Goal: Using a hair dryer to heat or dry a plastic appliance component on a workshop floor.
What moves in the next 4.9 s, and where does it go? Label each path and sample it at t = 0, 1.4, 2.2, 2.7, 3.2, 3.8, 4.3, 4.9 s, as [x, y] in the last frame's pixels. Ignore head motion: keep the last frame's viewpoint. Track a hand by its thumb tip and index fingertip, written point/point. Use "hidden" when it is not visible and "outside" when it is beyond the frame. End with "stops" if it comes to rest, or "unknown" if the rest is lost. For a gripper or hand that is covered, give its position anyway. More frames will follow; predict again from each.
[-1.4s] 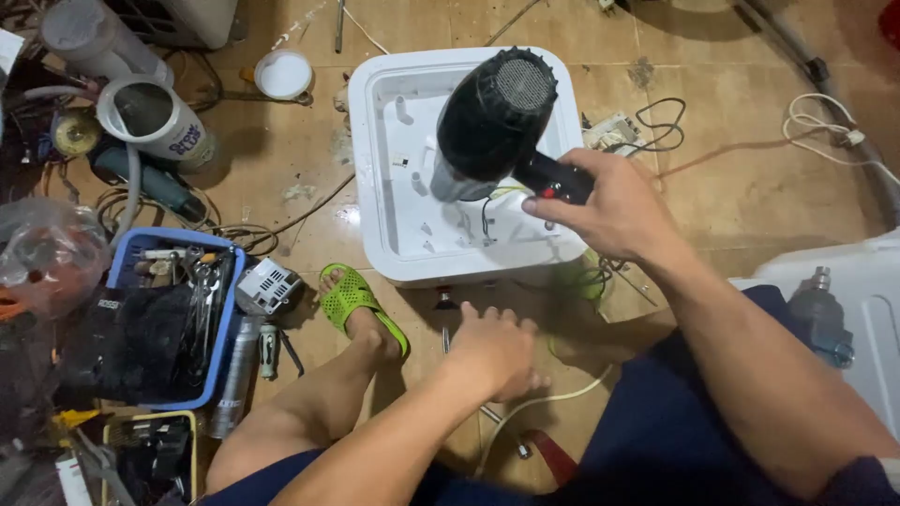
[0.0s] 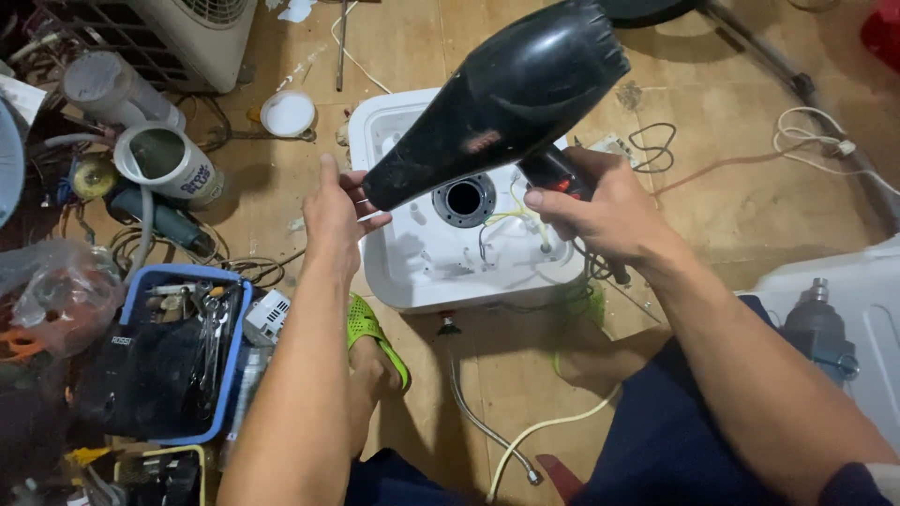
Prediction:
black hair dryer: [499, 110] [511, 35] [548, 26] [480, 28] [447, 58] [430, 106] [440, 127] [455, 140]
left hand: [328, 164]/[370, 181] [496, 281]/[471, 269] [498, 280]/[478, 270] [487, 292]/[478, 268] [478, 292]/[477, 272] [477, 302]/[478, 275] [501, 312]/[477, 263] [470, 323]/[438, 279]
right hand: [526, 198]/[540, 190] [510, 99]/[524, 119] [543, 87]/[554, 111] [482, 89]/[497, 111] [468, 126]/[486, 139] [474, 168]/[493, 169] [473, 201]/[497, 200] [490, 213]/[511, 203]

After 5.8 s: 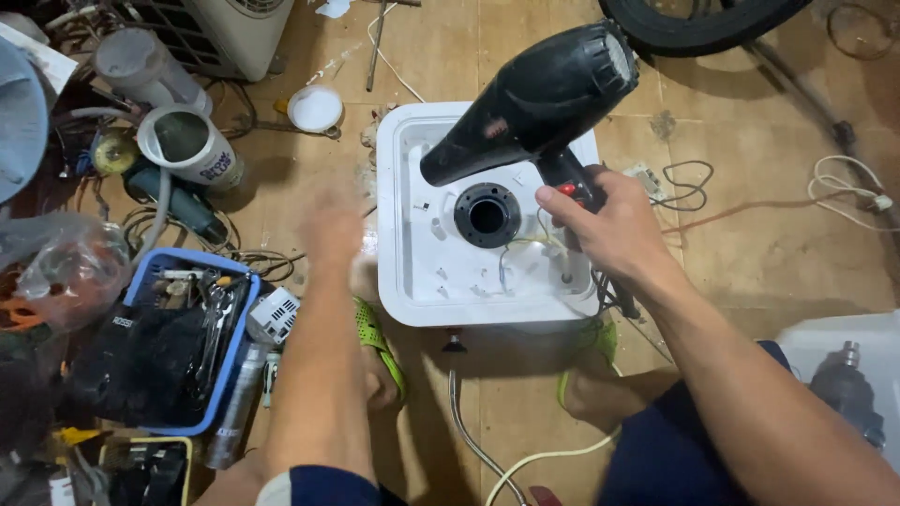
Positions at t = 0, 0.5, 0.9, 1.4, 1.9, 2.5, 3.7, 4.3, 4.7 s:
black hair dryer: [534, 107] [502, 132] [533, 143] [614, 181] [708, 210] [735, 216] [606, 227] [580, 218] [551, 232]
left hand: [349, 220]/[331, 201] [396, 214]/[367, 203] [349, 199]/[329, 193] [590, 366]/[555, 297] [566, 354]/[540, 293] [593, 368]/[585, 309] [525, 376]/[485, 317] [515, 392]/[478, 324] [540, 478]/[536, 433]
right hand: [534, 191]/[555, 206] [522, 226]/[549, 216] [554, 234]/[576, 233] [637, 262]/[666, 273] [720, 291]/[764, 311] [745, 299]/[785, 316] [640, 317]/[661, 304] [614, 307]/[638, 299] [594, 317]/[613, 309]

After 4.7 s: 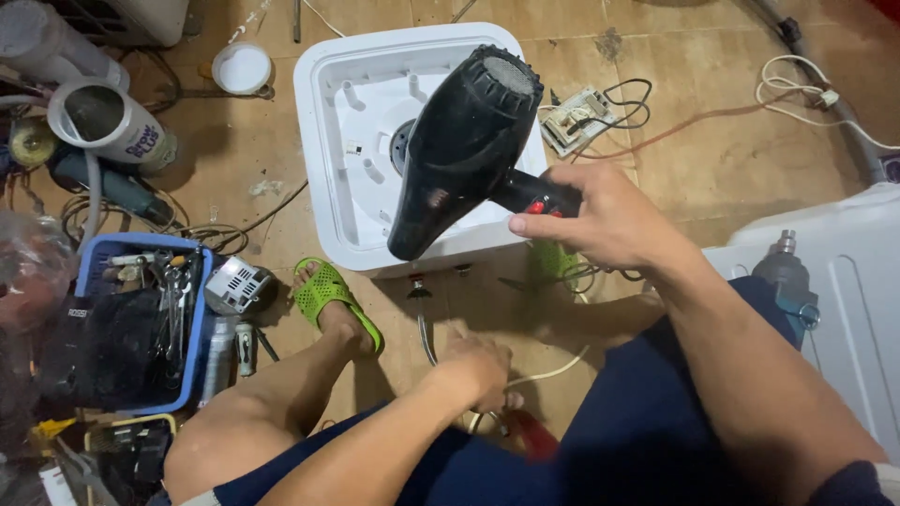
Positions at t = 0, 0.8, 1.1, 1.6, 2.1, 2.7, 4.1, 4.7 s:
black hair dryer: [467, 148] [633, 73] [642, 76] [607, 119] [582, 133] [531, 106] [512, 128] [514, 130]
left hand: [504, 394]/[500, 357] [506, 309]/[481, 251] [506, 308]/[481, 255] [505, 310]/[478, 267] [505, 312]/[476, 271] [493, 292]/[459, 250] [436, 276]/[402, 248] [434, 277]/[403, 249]
right hand: [517, 226]/[538, 218] [644, 168]/[673, 159] [651, 170]/[680, 153] [632, 214]/[658, 204] [622, 218]/[647, 202] [557, 192]/[584, 189] [545, 214]/[568, 211] [552, 218]/[574, 214]

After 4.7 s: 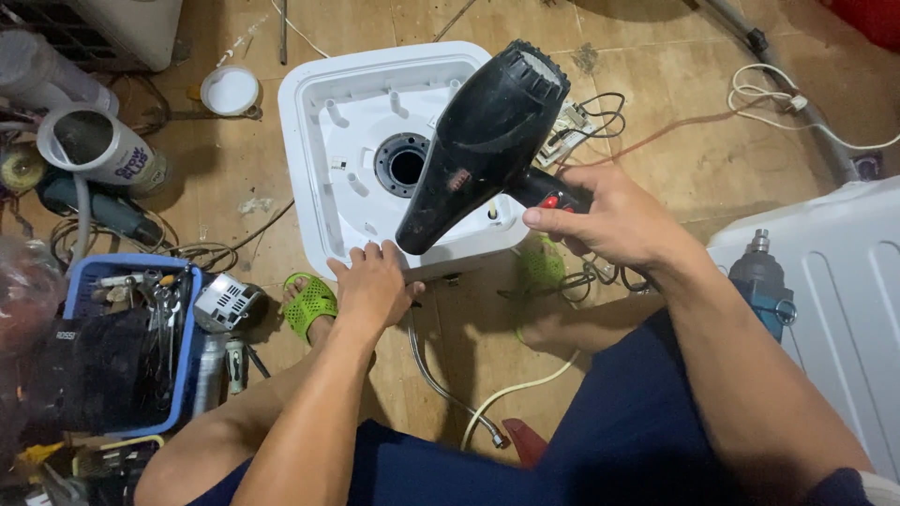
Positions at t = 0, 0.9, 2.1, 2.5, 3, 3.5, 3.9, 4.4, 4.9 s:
black hair dryer: [487, 141] [435, 105] [411, 133] [412, 131] [397, 138] [403, 135] [403, 142] [382, 194] [381, 275]
left hand: [419, 286]/[389, 260] [426, 289]/[386, 246] [399, 299]/[346, 270] [403, 300]/[346, 268] [404, 299]/[347, 267] [405, 299]/[347, 268] [407, 301]/[347, 269] [406, 311]/[346, 279] [503, 404]/[467, 365]
right hand: [526, 222]/[548, 218] [459, 186]/[489, 172] [455, 206]/[480, 195] [457, 205]/[479, 195] [441, 223]/[467, 210] [447, 211]/[473, 199] [450, 216]/[474, 202] [445, 251]/[446, 213] [447, 271]/[444, 235]

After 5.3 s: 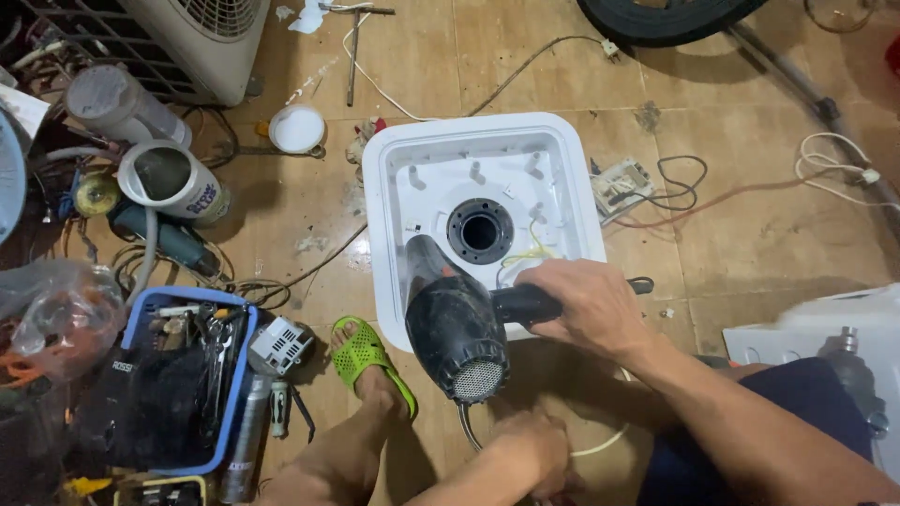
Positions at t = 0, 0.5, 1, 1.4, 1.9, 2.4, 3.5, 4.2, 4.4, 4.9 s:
black hair dryer: [456, 323] [459, 283] [477, 265] [499, 253] [526, 241] [565, 255] [527, 240] [546, 332] [551, 313] [495, 276]
left hand: [556, 490]/[552, 423] [564, 467]/[545, 414] [539, 459]/[544, 421] [582, 461]/[551, 402] [581, 457]/[551, 417] [582, 469]/[544, 434] [596, 464]/[560, 415] [336, 168]/[396, 200] [349, 170]/[403, 201] [333, 169]/[376, 201]
right hand: [528, 321]/[524, 283] [529, 283]/[528, 256] [547, 271]/[548, 237] [566, 267]/[572, 229] [598, 266]/[604, 222] [646, 278]/[649, 244] [593, 258]/[601, 224] [589, 305]/[571, 288] [587, 282]/[575, 273] [539, 275]/[546, 252]

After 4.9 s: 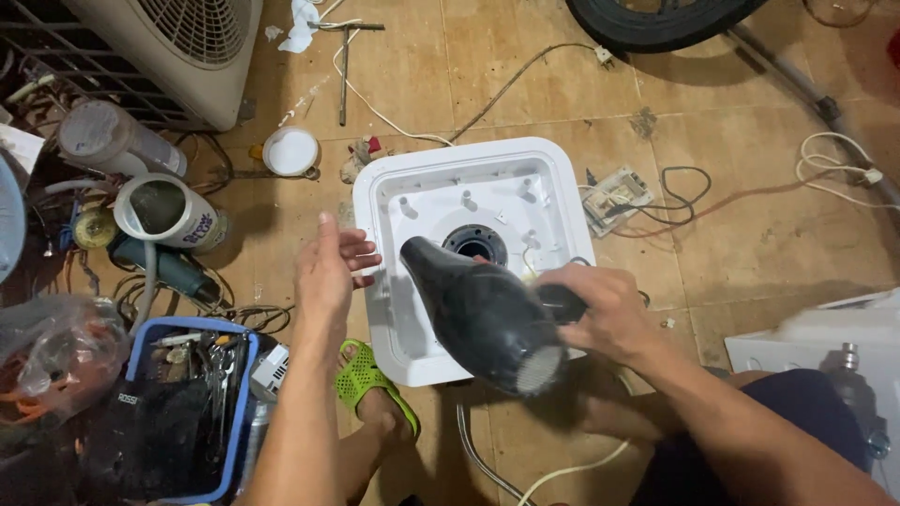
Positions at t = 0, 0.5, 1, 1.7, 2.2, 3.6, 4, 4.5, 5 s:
black hair dryer: [485, 315] [470, 297] [486, 296] [513, 275] [535, 274] [538, 271] stops
left hand: [320, 214]/[366, 240] [329, 210]/[367, 236] [347, 208]/[383, 237] [369, 209]/[400, 239] [377, 209]/[405, 241] [388, 214]/[413, 247] stops
right hand: [529, 314]/[536, 290] [524, 310]/[526, 272] [545, 307]/[548, 271] [574, 298]/[581, 261] [606, 308]/[615, 268] [609, 308]/[616, 265] [605, 305]/[616, 266] stops

